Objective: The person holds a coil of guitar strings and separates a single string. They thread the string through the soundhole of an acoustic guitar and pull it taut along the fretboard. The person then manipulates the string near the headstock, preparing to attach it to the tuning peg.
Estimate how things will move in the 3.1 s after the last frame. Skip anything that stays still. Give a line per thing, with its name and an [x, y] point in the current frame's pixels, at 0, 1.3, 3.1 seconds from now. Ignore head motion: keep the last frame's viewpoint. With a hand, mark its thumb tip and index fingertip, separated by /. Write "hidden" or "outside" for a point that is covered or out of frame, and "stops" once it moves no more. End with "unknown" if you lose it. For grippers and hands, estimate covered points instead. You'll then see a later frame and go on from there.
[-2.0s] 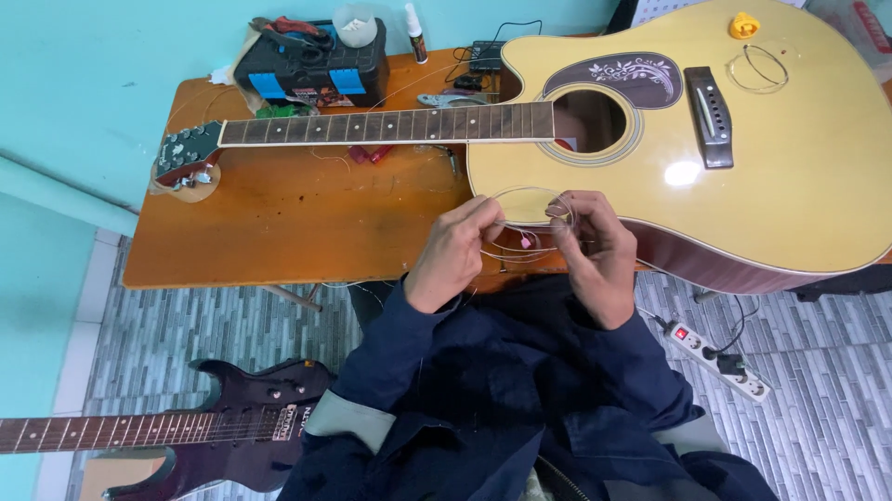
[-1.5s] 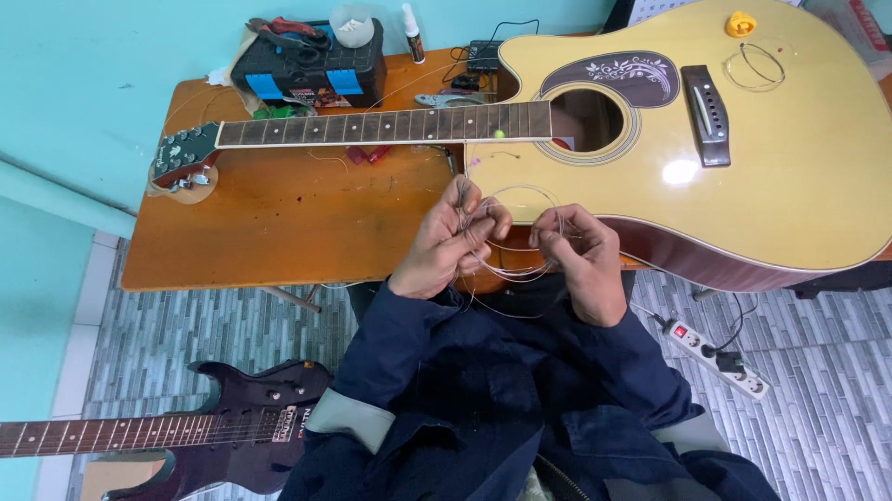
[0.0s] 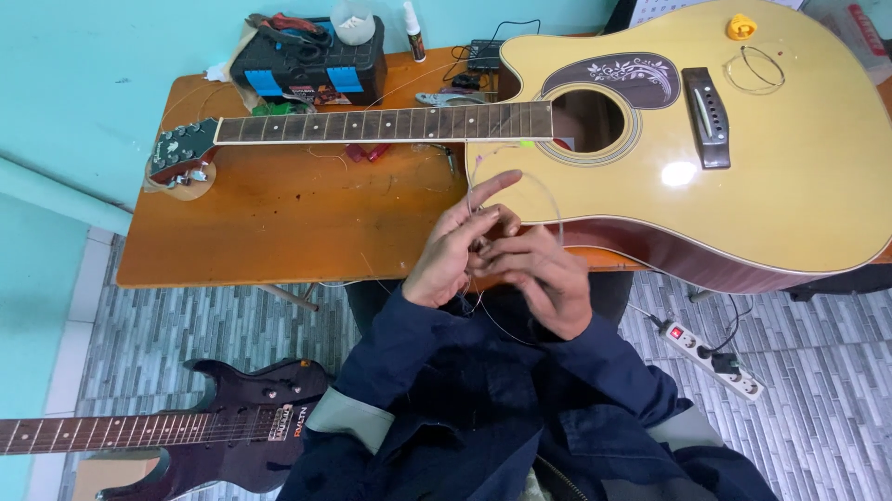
bundle of guitar strings with pink and green tags: [510, 234] [498, 266] hidden
left hand: [494, 209]/[511, 173] [405, 275]/[419, 296] [349, 31]/[358, 64]
right hand: [497, 274]/[488, 266] [592, 215]/[579, 235] [635, 3]/[618, 14]

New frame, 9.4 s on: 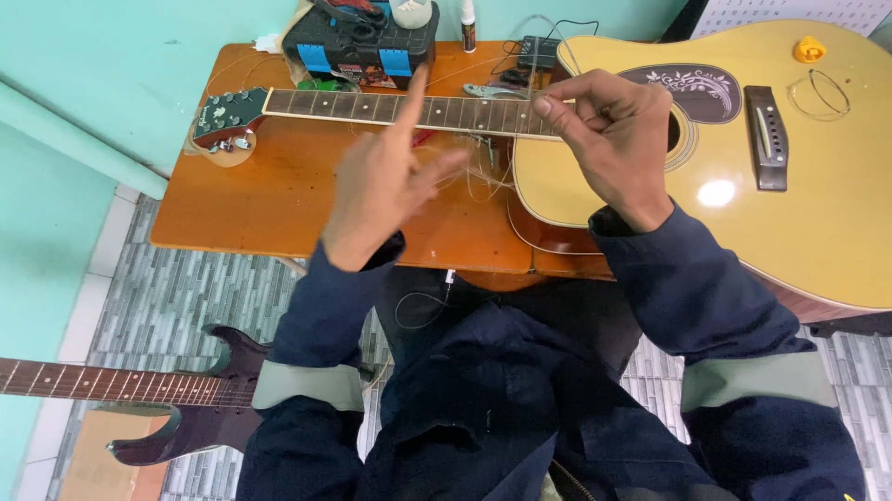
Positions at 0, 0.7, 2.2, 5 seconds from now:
bundle of guitar strings with pink and green tags: [521, 122] [491, 133] [494, 134] [395, 101]
left hand: [467, 159]/[428, 81] [476, 128]/[476, 134] [486, 142]/[481, 152] [392, 122]/[394, 139]
right hand: [536, 98]/[544, 103] [505, 118]/[514, 119] [507, 135]/[517, 150] unknown

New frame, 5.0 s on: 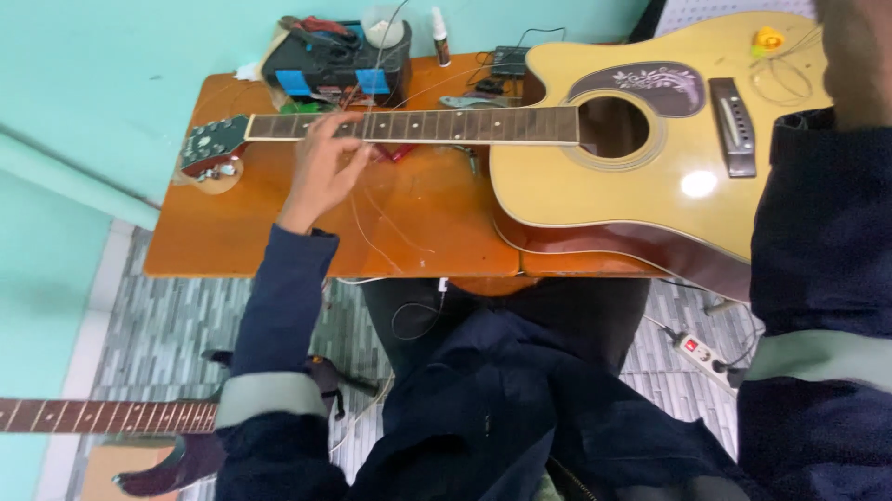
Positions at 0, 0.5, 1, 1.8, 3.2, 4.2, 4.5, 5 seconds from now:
bundle of guitar strings with pink and green tags: [368, 125] [288, 151] [355, 177] [485, 206] [507, 234] [510, 230] [496, 223] [508, 234]
left hand: [367, 146]/[370, 161] [286, 106]/[307, 115] [337, 176]/[352, 167] [484, 208]/[489, 241] [537, 230]/[559, 241] [550, 217]/[540, 217] [512, 201]/[529, 205] [521, 226]/[531, 237]

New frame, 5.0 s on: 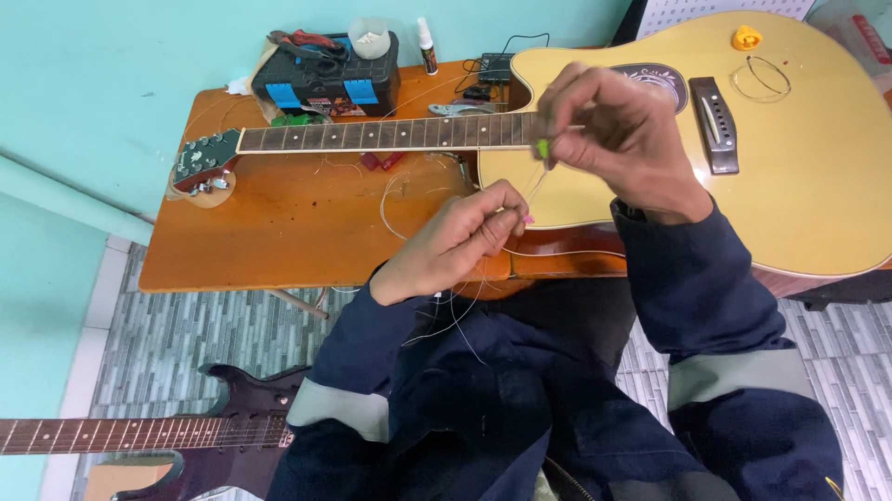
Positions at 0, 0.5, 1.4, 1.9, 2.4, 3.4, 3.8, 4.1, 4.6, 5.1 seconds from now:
left hand: [514, 217]/[525, 229] [515, 243]/[521, 254] [515, 217]/[520, 219] [510, 212]/[522, 213] [521, 228]/[535, 240] [500, 211]/[531, 214] [526, 228]/[513, 264] [511, 217]/[545, 219] [513, 223]/[545, 208] [524, 249]/[546, 208]
right hand: [546, 145]/[552, 138] [559, 197]/[560, 183] [538, 171]/[536, 152] [525, 185]/[534, 183] [523, 262]/[483, 198] [520, 196]/[516, 160] [485, 207]/[488, 200] [531, 160]/[518, 148] [547, 191]/[545, 151] [535, 192]/[537, 168]

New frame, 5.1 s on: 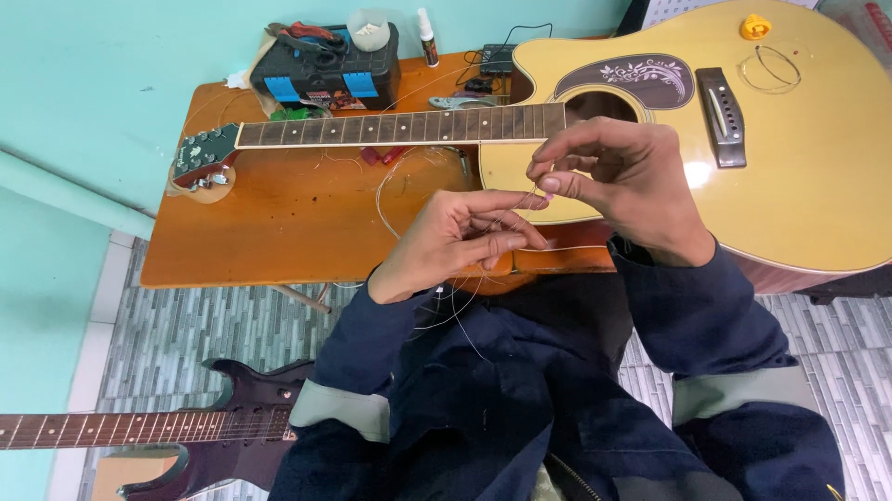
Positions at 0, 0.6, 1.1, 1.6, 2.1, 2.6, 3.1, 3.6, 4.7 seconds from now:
bundle of guitar strings with pink and green tags: [510, 225] [515, 231] [514, 233] [516, 232] [515, 233] [468, 191] [390, 192] hidden [464, 184]
left hand: [526, 244]/[548, 202] [521, 266]/[551, 192] [516, 255]/[546, 186] [515, 249]/[545, 172] [512, 241]/[551, 178] [481, 187]/[492, 95] [280, 74]/[252, 17] unknown
right hand: [537, 186]/[539, 161] [545, 179]/[545, 164] [551, 176]/[547, 160] [555, 188]/[532, 201] [556, 221]/[537, 210] [549, 161]/[554, 130] [514, 255]/[505, 237] [366, 233]/[392, 110] [490, 147]/[506, 116]

